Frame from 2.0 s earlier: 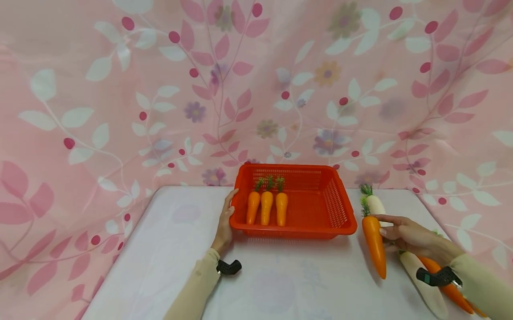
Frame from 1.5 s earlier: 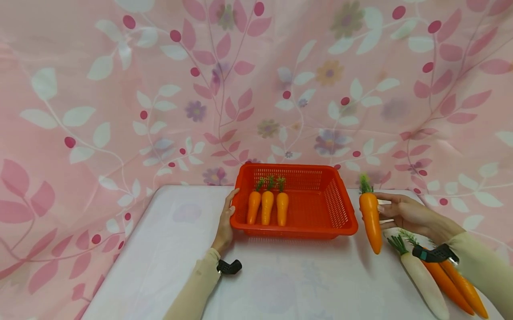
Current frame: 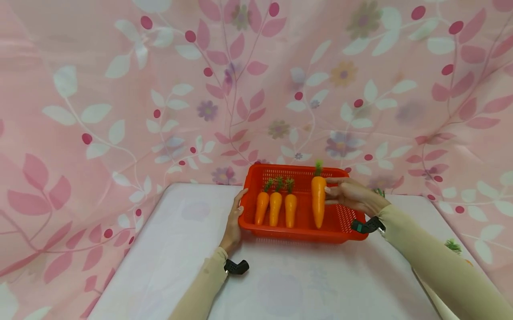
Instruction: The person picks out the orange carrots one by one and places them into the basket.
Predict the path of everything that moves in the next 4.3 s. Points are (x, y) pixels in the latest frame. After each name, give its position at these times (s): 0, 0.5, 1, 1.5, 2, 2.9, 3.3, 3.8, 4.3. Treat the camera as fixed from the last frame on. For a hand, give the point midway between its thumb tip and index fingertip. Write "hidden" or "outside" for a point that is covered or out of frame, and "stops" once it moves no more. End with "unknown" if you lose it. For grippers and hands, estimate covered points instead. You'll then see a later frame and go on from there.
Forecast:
orange carrot: (318, 200) (312, 202) (306, 206) (304, 209) stops
right hand: (321, 185) (313, 189) (307, 192) (303, 196) (301, 198) (302, 200) (302, 199) (303, 199) (329, 191)

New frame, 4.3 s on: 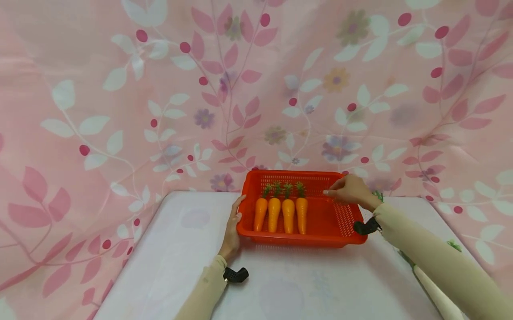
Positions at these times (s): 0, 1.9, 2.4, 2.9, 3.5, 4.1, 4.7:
deep orange carrot: (453, 284) (453, 284) (456, 285) (459, 285) (441, 263) (428, 240) (398, 225)

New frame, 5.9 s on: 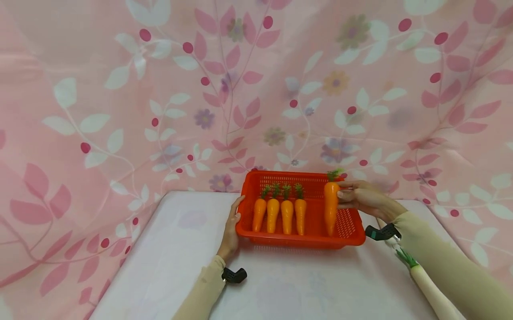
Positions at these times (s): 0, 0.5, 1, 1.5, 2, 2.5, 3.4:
deep orange carrot: (331, 207) (317, 208) (313, 210) (313, 214) stops
right hand: (332, 190) (320, 191) (314, 195) (312, 200) (311, 204) stops

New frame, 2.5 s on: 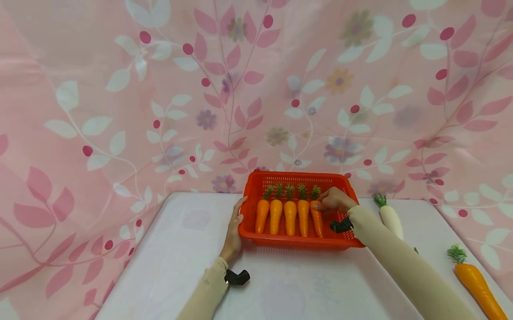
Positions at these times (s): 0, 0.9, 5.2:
light orange carrot: (478, 290) (478, 290) (429, 233)
right hand: (315, 205) (316, 205) (426, 211)

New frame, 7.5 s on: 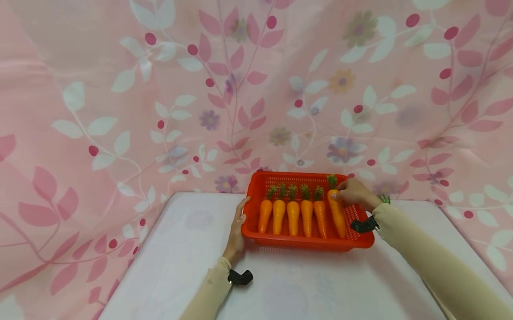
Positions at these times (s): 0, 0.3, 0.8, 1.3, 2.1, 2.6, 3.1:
right hand: (332, 195) (329, 197) (328, 203) stops

